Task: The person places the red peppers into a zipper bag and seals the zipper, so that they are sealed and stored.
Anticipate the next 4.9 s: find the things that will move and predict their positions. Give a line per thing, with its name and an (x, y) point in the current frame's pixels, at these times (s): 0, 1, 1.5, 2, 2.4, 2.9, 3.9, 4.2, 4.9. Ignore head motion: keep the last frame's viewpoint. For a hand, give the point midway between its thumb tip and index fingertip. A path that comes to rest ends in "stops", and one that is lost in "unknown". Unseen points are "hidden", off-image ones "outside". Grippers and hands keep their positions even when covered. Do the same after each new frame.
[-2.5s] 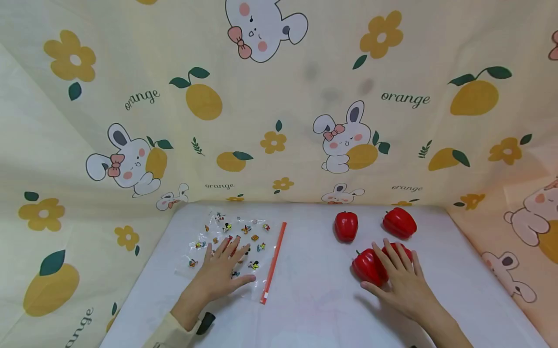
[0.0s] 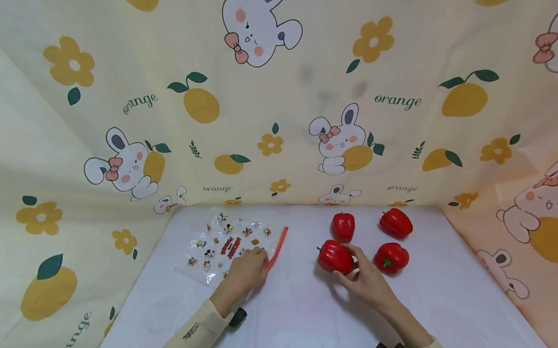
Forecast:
red bell pepper: (336, 258) (305, 248) (292, 244) (290, 247) (285, 249) (279, 244) (267, 236) stops
left hand: (272, 267) (275, 256) (274, 255) (271, 247) (272, 244) (276, 250) (279, 253) stops
right hand: (343, 260) (317, 249) (304, 245) (302, 247) (297, 247) (294, 246) (283, 241) (285, 241) (299, 242)

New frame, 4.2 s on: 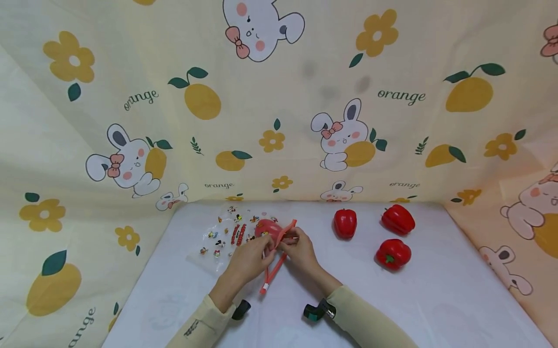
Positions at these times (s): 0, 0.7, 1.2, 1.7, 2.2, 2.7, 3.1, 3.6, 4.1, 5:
red bell pepper: (345, 223) (345, 223) (345, 223) (345, 223) (345, 223) (346, 223) (343, 223) (340, 223) (326, 234) (300, 246)
right hand: (287, 238) (301, 238) (328, 233) (350, 223) (352, 222) (352, 223) (351, 224) (351, 226) (338, 236) (313, 248)

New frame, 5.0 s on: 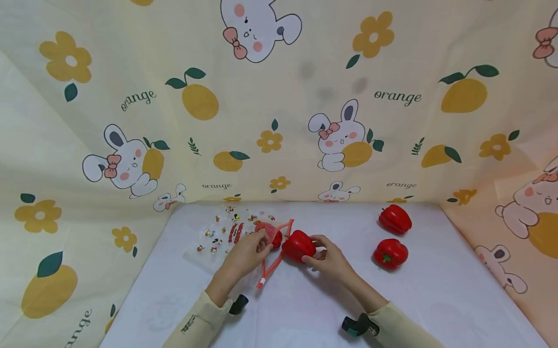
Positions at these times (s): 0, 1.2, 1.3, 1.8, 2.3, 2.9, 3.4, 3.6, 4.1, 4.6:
red bell pepper: (298, 246) (288, 243) (286, 243) (282, 238) (277, 234) (275, 233) (270, 232) (268, 238) stops
right hand: (311, 248) (300, 246) (299, 245) (294, 241) (290, 238) (290, 236) (289, 235) (292, 234) (306, 235) (328, 238)

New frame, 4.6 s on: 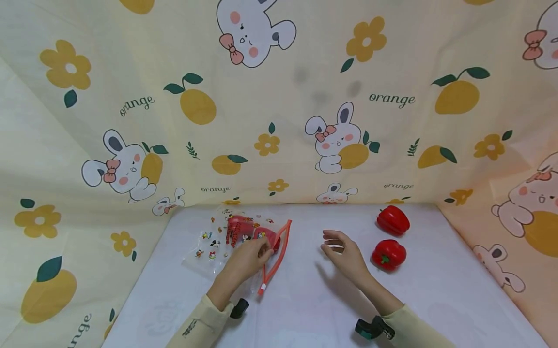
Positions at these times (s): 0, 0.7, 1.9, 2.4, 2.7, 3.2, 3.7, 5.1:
red bell pepper: (389, 255) (389, 255) (389, 254) (388, 254) (389, 254) (385, 254) (369, 252) (308, 252)
right hand: (326, 239) (354, 243) (384, 251) (391, 253) (396, 256) (393, 255) (377, 252) (316, 252)

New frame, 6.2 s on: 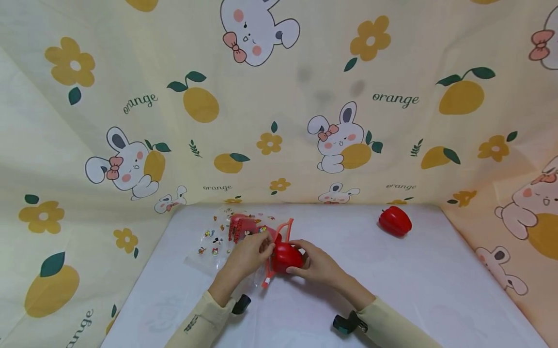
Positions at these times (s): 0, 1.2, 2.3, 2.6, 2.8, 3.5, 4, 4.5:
red bell pepper: (288, 258) (279, 255) (271, 254) (268, 254) (267, 253) hidden hidden hidden
right hand: (293, 258) (292, 256) (282, 252) (280, 252) (280, 251) (289, 251) (307, 248) (329, 241)

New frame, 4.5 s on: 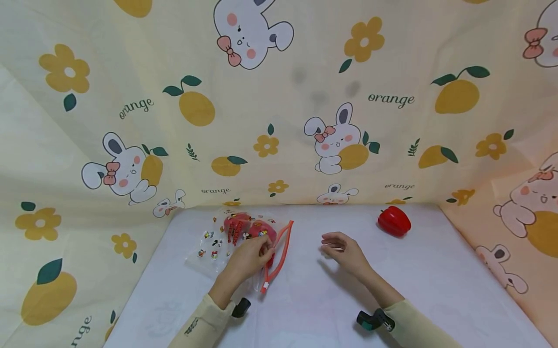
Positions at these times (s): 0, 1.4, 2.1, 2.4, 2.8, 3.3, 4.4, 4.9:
red bell pepper: (394, 221) (393, 221) (394, 221) (394, 221) (393, 221) (388, 222) (350, 227) (335, 233)
right hand: (328, 242) (389, 221) (403, 218) (405, 219) (406, 222) (401, 223) (362, 228) (346, 234)

